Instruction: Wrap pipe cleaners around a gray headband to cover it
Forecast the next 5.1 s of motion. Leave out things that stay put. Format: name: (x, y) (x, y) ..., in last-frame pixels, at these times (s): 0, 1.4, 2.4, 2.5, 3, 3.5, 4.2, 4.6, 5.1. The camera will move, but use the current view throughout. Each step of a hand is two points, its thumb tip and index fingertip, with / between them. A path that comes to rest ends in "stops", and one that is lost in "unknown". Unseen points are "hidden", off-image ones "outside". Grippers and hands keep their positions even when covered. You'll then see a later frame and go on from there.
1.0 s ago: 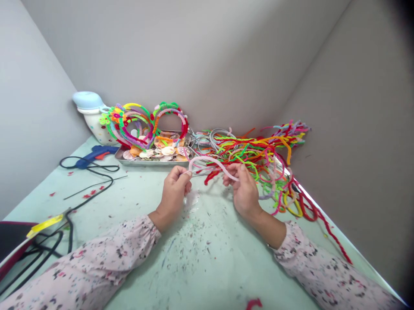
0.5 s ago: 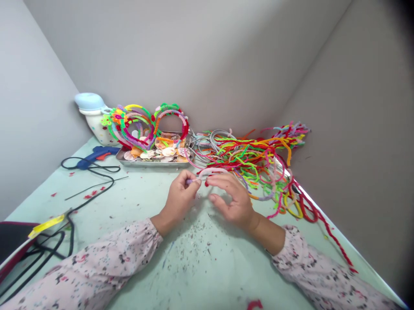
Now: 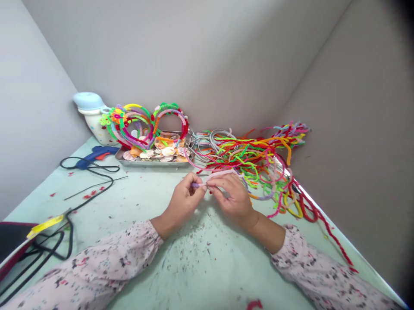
pale pink pipe cleaner: (219, 173) (210, 182) (209, 185) (209, 186) (209, 186) (209, 184) (209, 188) stops
right hand: (212, 188)/(208, 185) (212, 186)/(206, 185) (212, 187)/(208, 187) (212, 187)/(208, 189) (212, 186)/(209, 190) (212, 186)/(209, 192) (214, 186)/(212, 196) (213, 185)/(211, 193) (212, 187)/(210, 189)

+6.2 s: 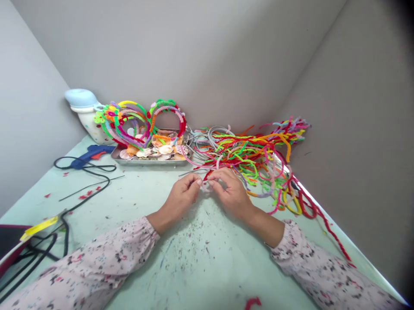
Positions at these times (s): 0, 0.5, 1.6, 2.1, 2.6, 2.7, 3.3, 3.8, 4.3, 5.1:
pale pink pipe cleaner: (206, 188) (204, 190) (216, 175) (234, 197) (236, 205) (236, 206) (235, 202) (234, 195) (227, 181) (219, 175)
gray headband with purple wrapping: (206, 181) (204, 180) (216, 170) (207, 178) (205, 183) (205, 183) (204, 184) stops
left hand: (203, 181)/(201, 189) (197, 176)/(198, 182) (190, 168)/(190, 178) (202, 180)/(203, 186) (203, 184)/(206, 187) stops
right hand: (212, 181)/(208, 181) (210, 187)/(207, 185) (196, 213)/(192, 209) (211, 187)/(208, 188) (209, 185)/(205, 182) (209, 186)/(205, 182) (209, 186)/(206, 184) stops

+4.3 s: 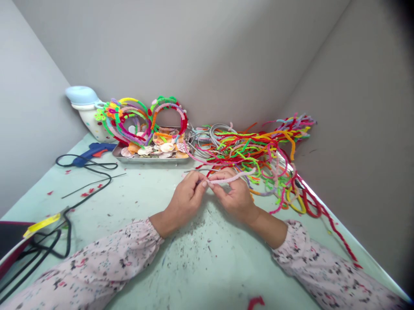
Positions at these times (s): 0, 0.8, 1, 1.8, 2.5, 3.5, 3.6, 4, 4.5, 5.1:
pale pink pipe cleaner: (230, 179) (221, 174) (221, 172) (219, 172) (217, 172) (214, 175) (214, 175) (213, 168) (209, 173) (207, 182)
right hand: (211, 183)/(209, 182) (212, 183)/(211, 182) (212, 183)/(211, 185) (214, 182)/(212, 185) (213, 185)/(213, 189) (212, 186)/(212, 192) (212, 186)/(213, 192) (211, 185)/(210, 184) stops

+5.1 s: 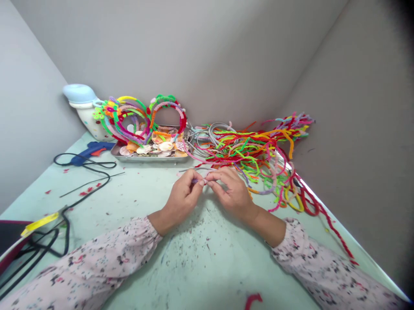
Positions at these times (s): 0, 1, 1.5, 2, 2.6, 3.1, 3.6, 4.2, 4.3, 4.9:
pale pink pipe cleaner: (206, 180) (207, 183) (208, 183) (207, 184) (208, 187) (209, 189) (209, 189) (209, 187) (210, 189) (205, 192)
gray headband with purple wrapping: (202, 181) (203, 181) (203, 181) (203, 180) (205, 180) (206, 180) (206, 180) (206, 180) (208, 176) (207, 171)
left hand: (204, 181)/(202, 185) (205, 181)/(203, 185) (205, 181)/(204, 184) (204, 180)/(206, 183) (205, 181)/(207, 187) (205, 181)/(205, 189) (207, 181)/(205, 188) (205, 180)/(205, 185) (203, 178)/(203, 183) (197, 171)/(197, 177)
right hand: (210, 182)/(206, 181) (210, 181)/(208, 183) (211, 181)/(209, 185) (213, 180)/(210, 181) (213, 180)/(209, 182) (212, 181)/(209, 182) (211, 181)/(208, 183) (213, 180)/(210, 179) (217, 177)/(217, 173) (215, 189)/(208, 185)

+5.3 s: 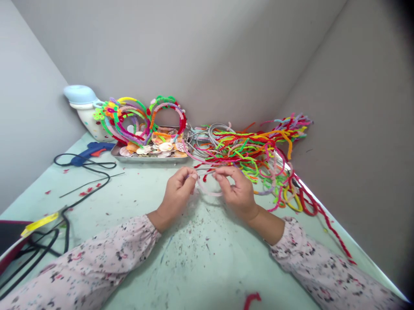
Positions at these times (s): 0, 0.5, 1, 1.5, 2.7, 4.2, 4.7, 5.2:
pale pink pipe cleaner: (208, 193) (208, 190) (209, 189) (209, 188) (210, 187) (216, 180) (210, 185) (209, 185)
gray headband with purple wrapping: (207, 174) (206, 176) (206, 175) (206, 176) (205, 179) (204, 178) (203, 178) (200, 179)
left hand: (197, 174)/(198, 180) (201, 181)/(202, 182) (202, 180)/(206, 173) (202, 180)/(207, 173) (207, 182)/(205, 181) (203, 179)/(205, 180) (204, 180)/(206, 181) (202, 182)/(203, 177)
right hand: (220, 178)/(215, 173) (214, 179)/(209, 175) (215, 177)/(210, 175) (214, 178)/(211, 176) (212, 181)/(208, 180) (213, 177)/(208, 176) (210, 182)/(205, 177) (209, 182)/(206, 180)

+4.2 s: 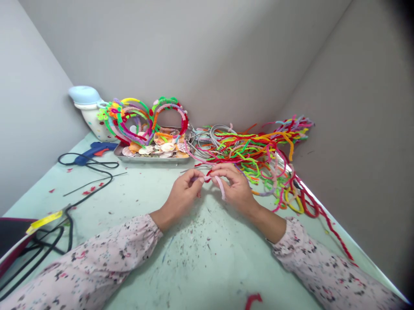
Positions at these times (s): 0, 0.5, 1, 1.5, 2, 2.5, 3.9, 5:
pale pink pipe cleaner: (217, 180) (212, 186) (211, 186) (216, 179) (221, 177) (218, 180) (216, 188) (218, 191)
left hand: (205, 179)/(207, 180) (205, 180)/(208, 182) (203, 182)/(205, 177) (203, 180)/(205, 176) (202, 177)/(205, 172) (204, 172)/(203, 184) (206, 175)/(202, 185) (207, 182)/(206, 187)
right hand: (214, 178)/(209, 176) (212, 182)/(206, 178) (211, 182)/(208, 180) (213, 177)/(210, 178) (215, 175)/(212, 175) (213, 179)/(211, 177) (209, 182)/(208, 182) (212, 186)/(210, 184)

